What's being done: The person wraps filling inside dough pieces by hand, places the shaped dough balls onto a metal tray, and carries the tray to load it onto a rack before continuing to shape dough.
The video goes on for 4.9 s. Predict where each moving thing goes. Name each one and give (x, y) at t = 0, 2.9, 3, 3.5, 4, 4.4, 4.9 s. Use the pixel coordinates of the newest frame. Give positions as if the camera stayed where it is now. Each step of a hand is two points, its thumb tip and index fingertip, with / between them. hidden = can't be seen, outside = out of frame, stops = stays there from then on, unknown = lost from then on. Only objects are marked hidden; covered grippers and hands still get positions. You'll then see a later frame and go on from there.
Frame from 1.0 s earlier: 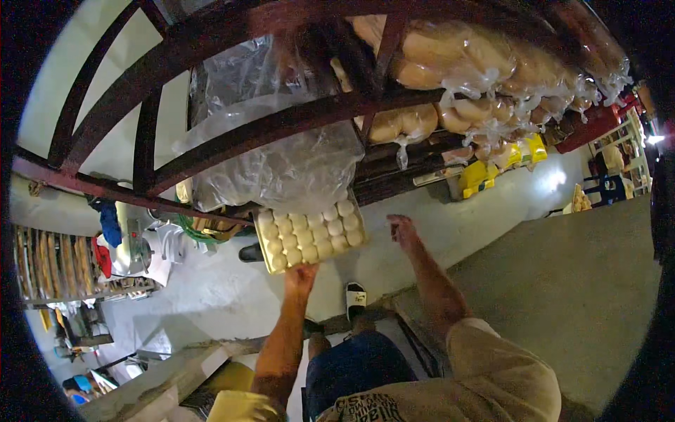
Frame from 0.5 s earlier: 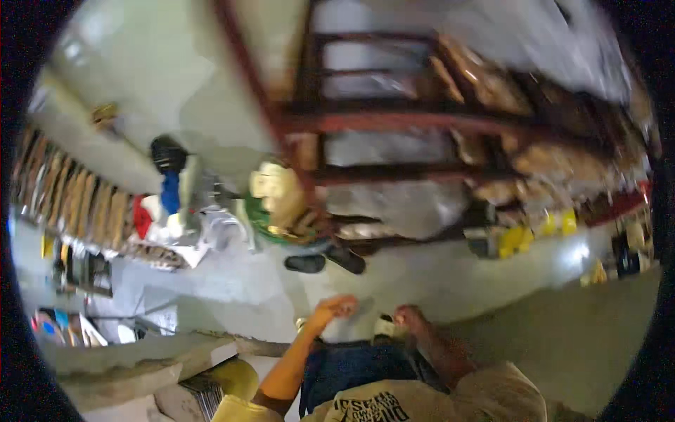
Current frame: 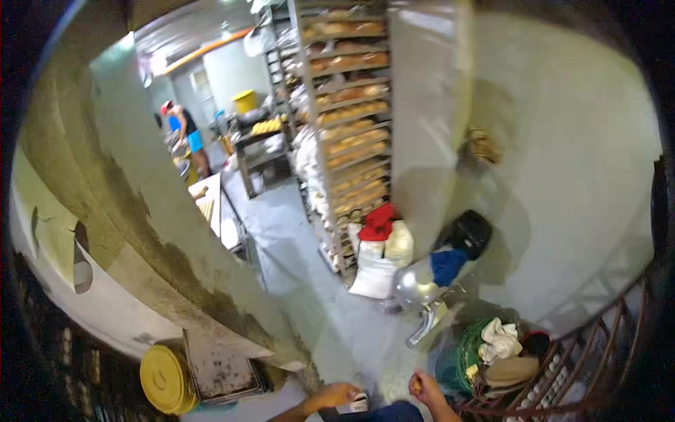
white dough piece: hidden (184, 157) (183, 157) (174, 165) (165, 169) (165, 160) (182, 159)
left hand: (353, 396)/(358, 391) (182, 157)/(182, 159) (182, 157)/(182, 159) (173, 164)/(173, 167) (164, 167)/(165, 171) (165, 158)/(164, 162) (181, 158)/(182, 162)
right hand: (416, 371)/(415, 381) (179, 156)/(181, 156) (179, 156)/(180, 157) (168, 159)/(167, 163) (159, 164)/(159, 165) (164, 158)/(165, 163) (176, 165)/(175, 168)

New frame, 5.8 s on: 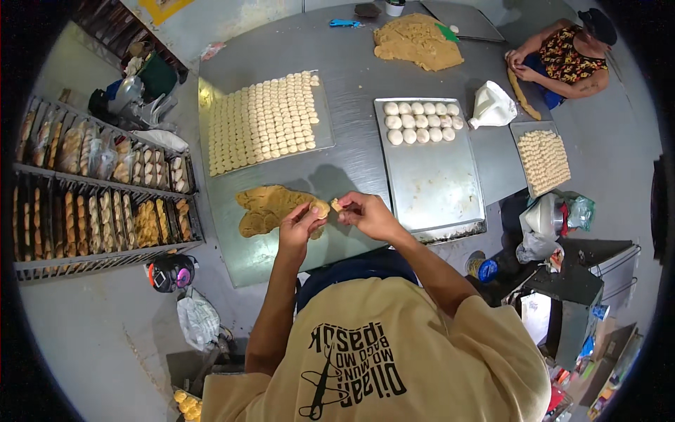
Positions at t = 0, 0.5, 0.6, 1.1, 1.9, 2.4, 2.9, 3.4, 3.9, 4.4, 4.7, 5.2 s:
white dough piece: (319, 213) (331, 204) (334, 209) (345, 203) (355, 189) (356, 190) (348, 182) (344, 194) (348, 194) (357, 175) stops
lump of brown filling: (322, 209) (331, 198) (333, 203) (347, 198) (352, 186) (357, 184) (346, 177) (344, 191) (348, 192) hidden hidden hidden
left hand: (315, 206)/(319, 203) (326, 207)/(328, 193) (329, 209)/(331, 193) (337, 204)/(339, 194) (354, 199)/(357, 180) (351, 189)/(354, 174) (348, 182)/(350, 171) (339, 190)/(341, 182) (344, 186)/(350, 182) (356, 172)/(360, 170) (352, 165)/(355, 170) (354, 171)/(352, 168)
right hand: (342, 213)/(339, 206) (343, 204)/(342, 192) (343, 200)/(340, 188) (350, 214)/(346, 192) (357, 196)/(354, 180) (361, 187)/(356, 174) (356, 180)/(349, 167) (349, 187)/(341, 177) (353, 188)/(348, 176) (362, 171)/(363, 166) (359, 169)/(357, 162) (358, 169)/(359, 162)

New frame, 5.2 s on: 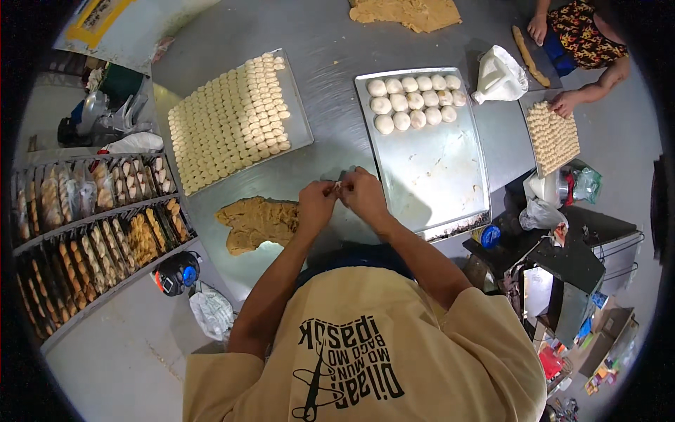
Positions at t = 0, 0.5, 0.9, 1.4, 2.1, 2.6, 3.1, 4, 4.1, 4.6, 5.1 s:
white dough piece: (339, 186) (343, 189) (342, 190) (345, 194) (336, 202) (335, 205) (414, 170) (468, 114) stops
white dough piece: hidden hidden hidden hidden hidden hidden hidden hidden hidden (279, 108) (278, 231)
left hand: (336, 191)/(334, 184) (342, 198)/(340, 185) (340, 195)/(340, 187) (337, 204)/(339, 194) (326, 219)/(331, 204) (288, 237)/(286, 228) (349, 196)/(351, 191) (371, 202)/(371, 197) (356, 217)/(355, 212) (252, 259)/(252, 252) (271, 226)/(278, 218)
right hand: (342, 189)/(342, 178) (345, 192)/(344, 185) (346, 196)/(336, 172) (351, 198)/(347, 180) (346, 210)/(340, 196) (326, 180)/(331, 154) (415, 177)/(418, 167) (472, 111)/(474, 104) (438, 113)/(438, 107) (283, 118)/(282, 112) (283, 240)/(275, 222)

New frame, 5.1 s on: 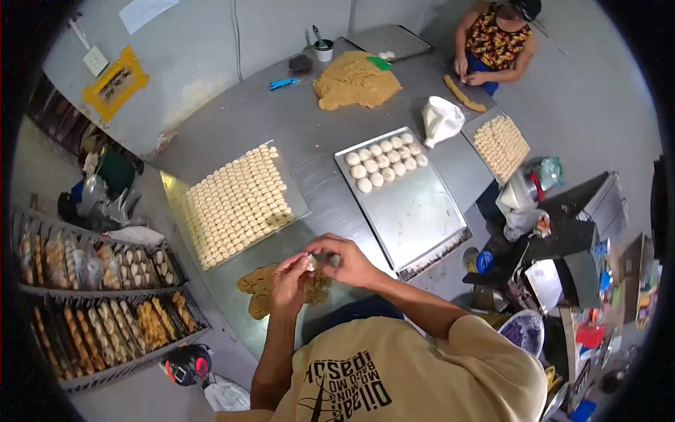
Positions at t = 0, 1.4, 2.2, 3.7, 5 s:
white dough piece: (310, 262) (298, 288) (299, 304) (342, 263) (330, 246)
lump of brown filling: hidden (356, 257) hidden hidden (336, 248)
left hand: (303, 261)/(307, 255) (298, 283)/(300, 283) (297, 298)/(299, 298) (347, 268)/(343, 257) (333, 254)/(322, 238)
right hand: (317, 265)/(309, 250) (351, 246)/(350, 253) (327, 305)/(330, 296) (363, 223)/(364, 243) (340, 251)/(334, 244)

